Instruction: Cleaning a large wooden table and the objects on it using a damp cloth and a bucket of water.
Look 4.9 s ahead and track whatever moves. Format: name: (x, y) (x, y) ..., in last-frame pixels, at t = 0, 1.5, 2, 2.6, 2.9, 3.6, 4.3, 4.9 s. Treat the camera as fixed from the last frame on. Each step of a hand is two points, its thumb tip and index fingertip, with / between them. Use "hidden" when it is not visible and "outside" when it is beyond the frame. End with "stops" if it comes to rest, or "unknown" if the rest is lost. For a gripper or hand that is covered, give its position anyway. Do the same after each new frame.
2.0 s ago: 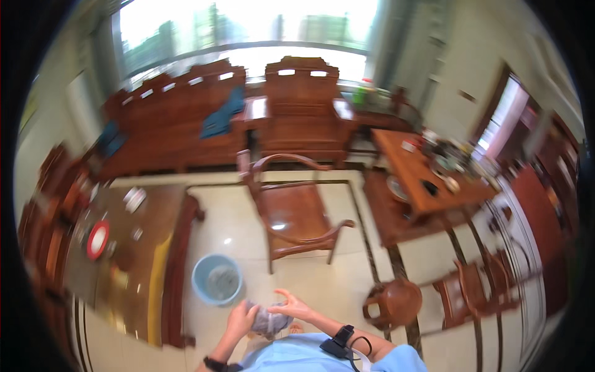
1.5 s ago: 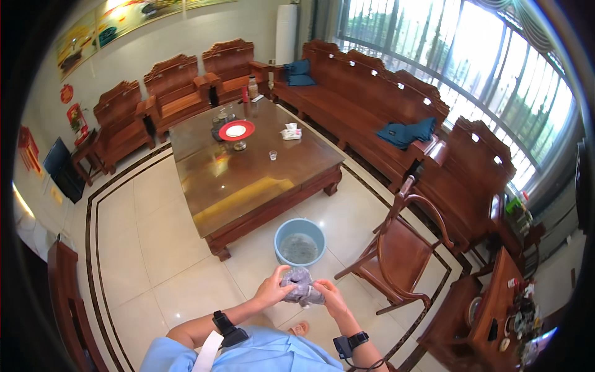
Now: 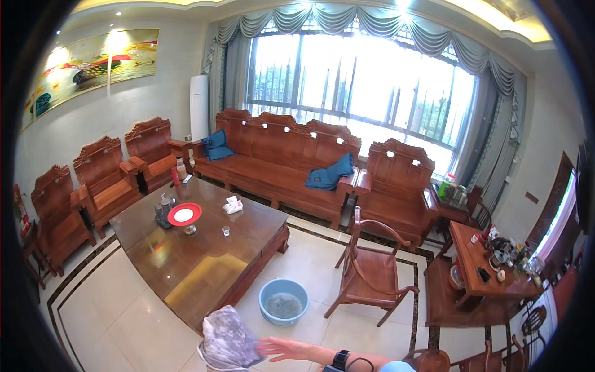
gray cleaning cloth: (228, 339) (250, 342) (252, 307) (247, 310) (244, 306) (253, 278) (236, 300) (228, 312)
light blue plastic bucket: (284, 302) (285, 305) (297, 315) (309, 313) stops
left hand: (246, 339)/(245, 328) (258, 344)/(255, 341) (250, 307)/(250, 304) (247, 304)/(252, 303) (248, 306)/(244, 299) (225, 300)/(224, 284) stops
right hand: (266, 337)/(254, 339) (304, 313)/(311, 317) (317, 301)/(323, 300) (314, 292)/(315, 287) (249, 303)/(244, 305) (253, 267)/(256, 267) (244, 287)/(247, 286) (230, 303)/(231, 303)

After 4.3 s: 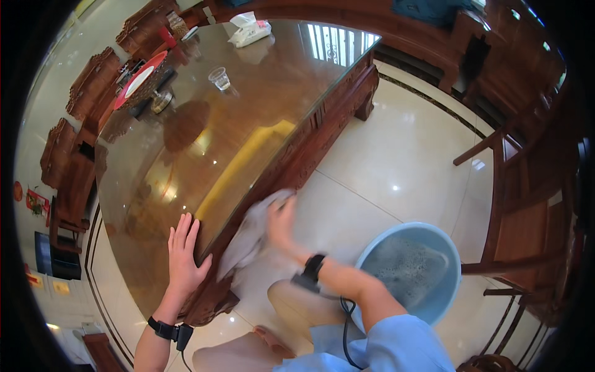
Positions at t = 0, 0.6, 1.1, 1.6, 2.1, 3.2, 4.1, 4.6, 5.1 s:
gray cleaning cloth: (251, 235) (227, 273) (250, 224) (262, 234) (218, 310) (252, 229) (346, 105) (288, 172) (287, 148)
left hand: (203, 258)/(192, 222) (207, 254)/(196, 219) (216, 253)/(196, 217) (214, 248)/(196, 215) (219, 247)/(199, 213) (210, 250)/(192, 218) (239, 200)/(239, 155) (242, 196)/(239, 154) (198, 267)/(165, 246)
right hand: (269, 201)/(277, 197) (231, 250)/(237, 246) (240, 227)/(254, 217) (264, 216)/(269, 214) (203, 321)/(207, 317) (276, 195)/(280, 192) (354, 79)/(353, 78) (277, 159)/(283, 143) (294, 130)/(300, 121)

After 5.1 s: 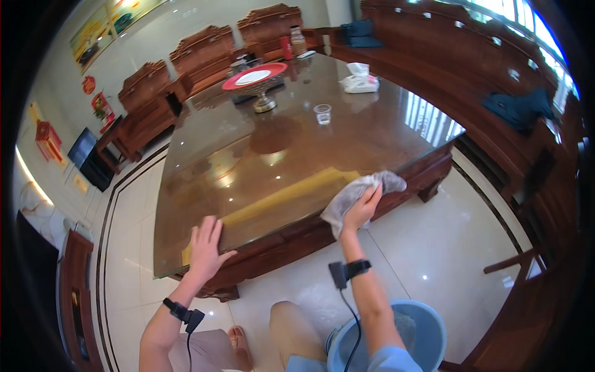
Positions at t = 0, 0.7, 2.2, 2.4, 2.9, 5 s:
gray cleaning cloth: (356, 198) (277, 239) (204, 272) (191, 250) (211, 276) (233, 309)
left hand: (232, 250)/(217, 218) (250, 292)/(237, 271) (196, 278)/(202, 274) (195, 258)/(192, 245) (216, 284)/(210, 271) (221, 295)/(232, 293)
right hand: (368, 186)/(376, 181) (272, 228)/(277, 217) (218, 227)/(215, 220) (221, 226)/(221, 219) (220, 224)/(225, 216) (219, 223)/(226, 215)

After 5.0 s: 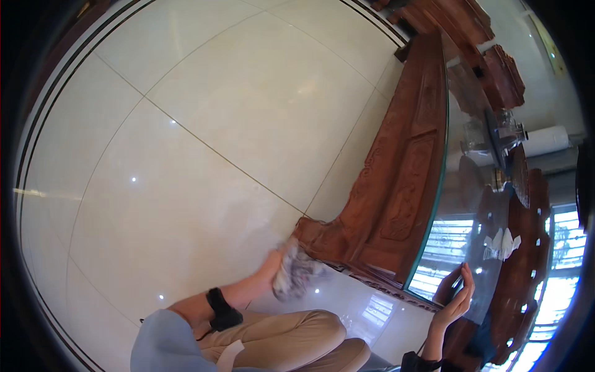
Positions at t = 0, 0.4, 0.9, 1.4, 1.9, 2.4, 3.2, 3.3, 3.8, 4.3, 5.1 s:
gray cleaning cloth: (296, 272) (319, 218) (316, 212) (330, 214) (384, 131) (373, 224) (338, 228) (359, 190) (348, 165) (320, 173) (306, 214)
left hand: (297, 241)/(308, 248) (350, 218)/(354, 218) (314, 220)/(312, 215) (318, 187)/(338, 192) (402, 123)/(399, 118) (371, 230)/(381, 230) (347, 246)/(352, 233) (365, 210)/(366, 198) (349, 176)/(343, 181) (324, 183)/(325, 199) (327, 213)/(318, 223)
right hand: (468, 284)/(463, 267) (466, 286)/(461, 269) (464, 279)/(457, 262) (462, 284)/(457, 270) (461, 276)/(454, 262) (463, 282)/(457, 268) (462, 285)/(458, 271) (461, 283)/(458, 268) (446, 283)/(455, 256) (427, 286)/(437, 257) (418, 287)/(426, 266)

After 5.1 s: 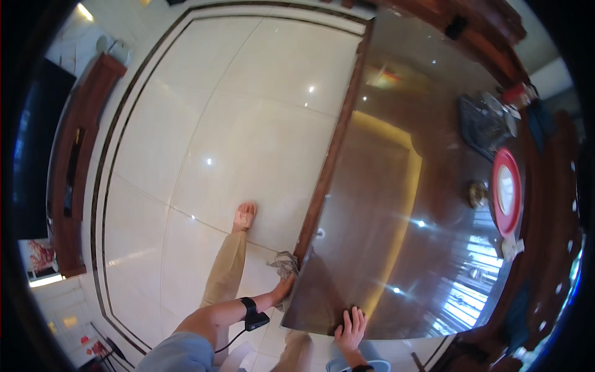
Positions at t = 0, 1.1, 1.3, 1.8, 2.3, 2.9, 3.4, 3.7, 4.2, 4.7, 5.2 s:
gray cleaning cloth: (284, 268) (319, 240) (348, 142) (330, 191) (339, 168) (329, 186) (345, 128) (352, 140) (369, 59) (357, 96) (364, 88)
left hand: (293, 268)/(297, 268) (328, 248)/(327, 236) (358, 159)/(354, 146) (346, 202)/(343, 191) (341, 187)/(344, 176) (329, 212)/(331, 201) (348, 118)/(349, 127) (353, 156)/(354, 155) (372, 70)/(371, 69) (374, 94)/(372, 94) (372, 91)/(372, 91)
right hand: (340, 321)/(346, 309) (365, 213)/(371, 195) (366, 213)/(372, 194) (367, 220)/(376, 202) (365, 226)/(375, 208) (363, 229)/(373, 212) (355, 227)/(362, 212) (358, 240)/(366, 227) (392, 94)/(398, 86) (391, 60)/(396, 53) (392, 58)/(400, 55)

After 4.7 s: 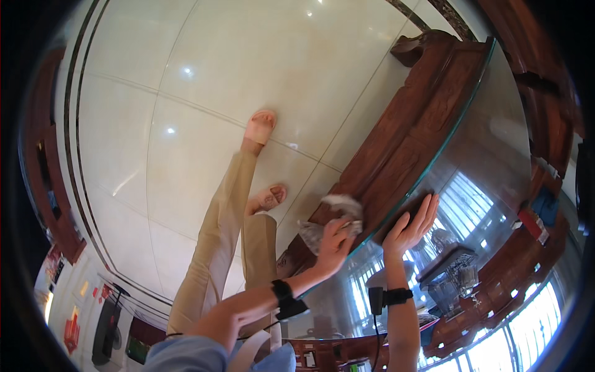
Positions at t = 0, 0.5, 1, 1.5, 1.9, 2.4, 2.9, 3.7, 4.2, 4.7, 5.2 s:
gray cleaning cloth: (335, 219) (354, 192) (351, 192) (328, 214) (411, 104) (371, 166) (418, 65) (400, 28) (388, 36) (414, 51) (438, 52)
left hand: (353, 235)/(353, 227) (356, 221)/(358, 213) (341, 229)/(355, 210) (341, 243)/(340, 223) (420, 108)/(419, 116) (388, 176)/(390, 166) (428, 96)/(425, 78) (403, 37)/(395, 34) (386, 43)/(382, 49) (413, 48)/(405, 51) (438, 55)/(437, 60)
right hand: (410, 209)/(431, 192) (410, 218)/(431, 201) (409, 214)/(431, 198) (411, 215)/(431, 199) (403, 215)/(426, 199) (401, 222)/(420, 208) (389, 223)/(406, 210) (460, 170)/(465, 161) (495, 104)/(499, 105) (494, 117)/(500, 118) (485, 108)/(485, 107)

